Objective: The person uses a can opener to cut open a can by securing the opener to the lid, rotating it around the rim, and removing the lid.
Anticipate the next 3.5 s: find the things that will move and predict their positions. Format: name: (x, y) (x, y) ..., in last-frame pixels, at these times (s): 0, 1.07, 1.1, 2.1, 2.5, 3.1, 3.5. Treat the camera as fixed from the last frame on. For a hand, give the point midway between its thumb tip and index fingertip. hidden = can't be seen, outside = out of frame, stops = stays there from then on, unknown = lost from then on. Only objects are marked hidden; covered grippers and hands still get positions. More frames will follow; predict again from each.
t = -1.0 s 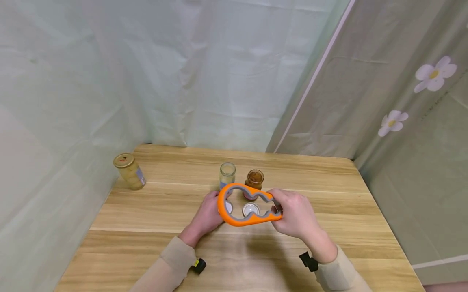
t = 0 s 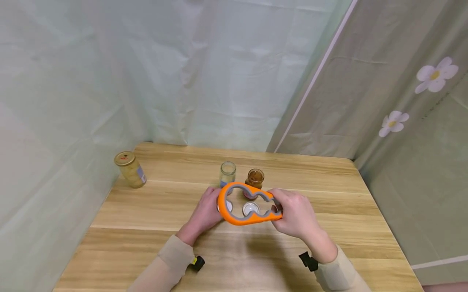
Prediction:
left hand: (222, 203) (164, 177) (159, 175) (118, 172) (119, 168) (122, 166) (126, 167)

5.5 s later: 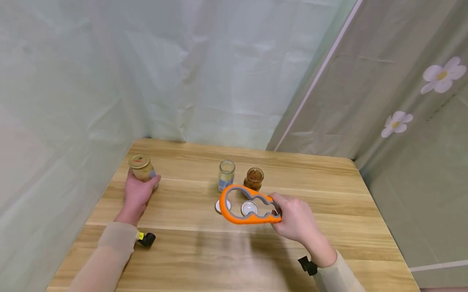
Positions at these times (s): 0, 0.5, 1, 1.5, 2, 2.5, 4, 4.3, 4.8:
orange and gray jar opener: (249, 205) (248, 198) (247, 195) (239, 193) (232, 194) (230, 194) (228, 201) stops
glass jar of yellow fruit: (145, 172) (172, 176) (202, 193) (220, 200) (231, 204) (233, 206) (234, 211) stops
gold jar lid with white underside: (140, 161) (168, 167) (200, 183) (222, 191) (232, 195) (235, 197) (238, 203) stops
left hand: (142, 169) (172, 176) (202, 193) (220, 198) (227, 201) (231, 203) (234, 210) stops
right hand: (265, 211) (264, 206) (263, 203) (255, 196) (249, 193) (247, 193) (251, 209) stops

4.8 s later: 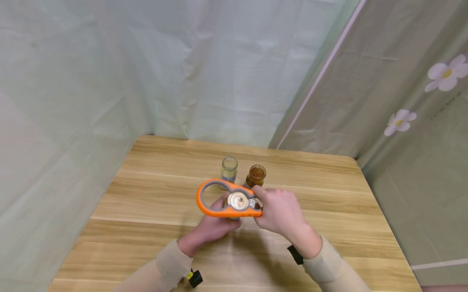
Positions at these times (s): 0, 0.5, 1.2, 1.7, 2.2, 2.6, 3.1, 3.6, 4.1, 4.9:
orange and gray jar opener: (229, 200) (229, 206) (229, 209) (229, 210) (228, 212) (229, 212) (232, 202) (234, 196) (240, 189) (245, 187)
glass jar of yellow fruit: (235, 208) (234, 214) (235, 215) (234, 216) (233, 217) (234, 219) (233, 223) (231, 221) (225, 213) (203, 186)
gold jar lid with white underside: (238, 200) (238, 206) (238, 208) (237, 210) (237, 211) (239, 210) (241, 202) (243, 198) (248, 192) (253, 191)
left hand: (236, 209) (237, 215) (236, 216) (236, 218) (236, 218) (237, 221) (235, 221) (233, 222) (227, 214) (203, 188)
right hand: (251, 206) (251, 209) (250, 208) (249, 209) (249, 209) (249, 209) (252, 206) (252, 204) (257, 202) (261, 201)

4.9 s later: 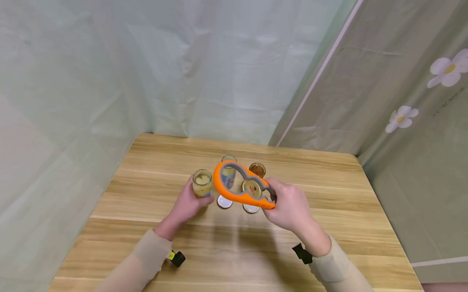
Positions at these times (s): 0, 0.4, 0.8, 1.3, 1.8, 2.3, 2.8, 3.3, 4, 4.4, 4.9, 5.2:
orange and gray jar opener: (244, 186) (245, 186) (246, 186) (247, 186) (248, 186) (248, 186) (246, 186) (245, 186) (243, 189) (239, 194) (234, 201) (233, 202)
glass jar of yellow fruit: (203, 185) (199, 173) (199, 167) stops
gold jar lid with white underside: (252, 189) (252, 189) (254, 190) (254, 190) (255, 189) (255, 189) (253, 189) (253, 189) (250, 192) (247, 197) (244, 201) (243, 203)
left hand: (202, 187) (197, 174) (196, 166) (197, 164) (198, 163) (198, 163) (198, 164) (194, 167) (194, 179) (226, 192) (234, 195) (232, 195)
right hand: (260, 199) (261, 199) (261, 199) (263, 200) (263, 199) (263, 199) (261, 199) (260, 200) (259, 200) (254, 202) (250, 202) (249, 202)

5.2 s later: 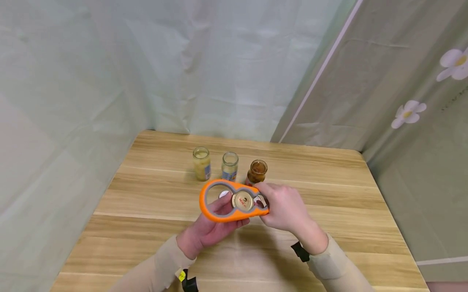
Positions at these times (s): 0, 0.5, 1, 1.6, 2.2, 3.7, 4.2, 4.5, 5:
gold jar lid with white underside: (243, 201) (241, 204) (240, 203) (230, 202) (218, 199) (202, 190) (200, 192) stops
left hand: (232, 193) (233, 196) (233, 196) (222, 196) (206, 193) (195, 189) stops

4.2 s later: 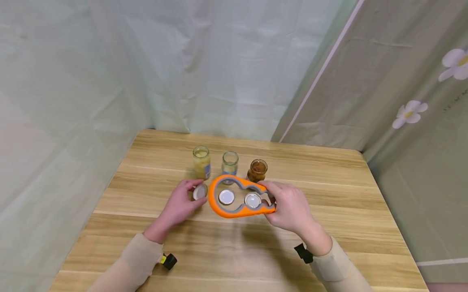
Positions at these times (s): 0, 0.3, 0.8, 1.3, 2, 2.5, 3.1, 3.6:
orange and gray jar opener: (241, 197) (241, 197) (241, 197) (241, 197) (242, 197) (249, 192) (312, 168) (314, 178)
left hand: (196, 191) (194, 192) (194, 190) (194, 191) (194, 191) (195, 193) (182, 187) (177, 186)
right hand: (255, 196) (255, 196) (255, 196) (255, 196) (256, 196) (261, 194) (312, 182) (314, 194)

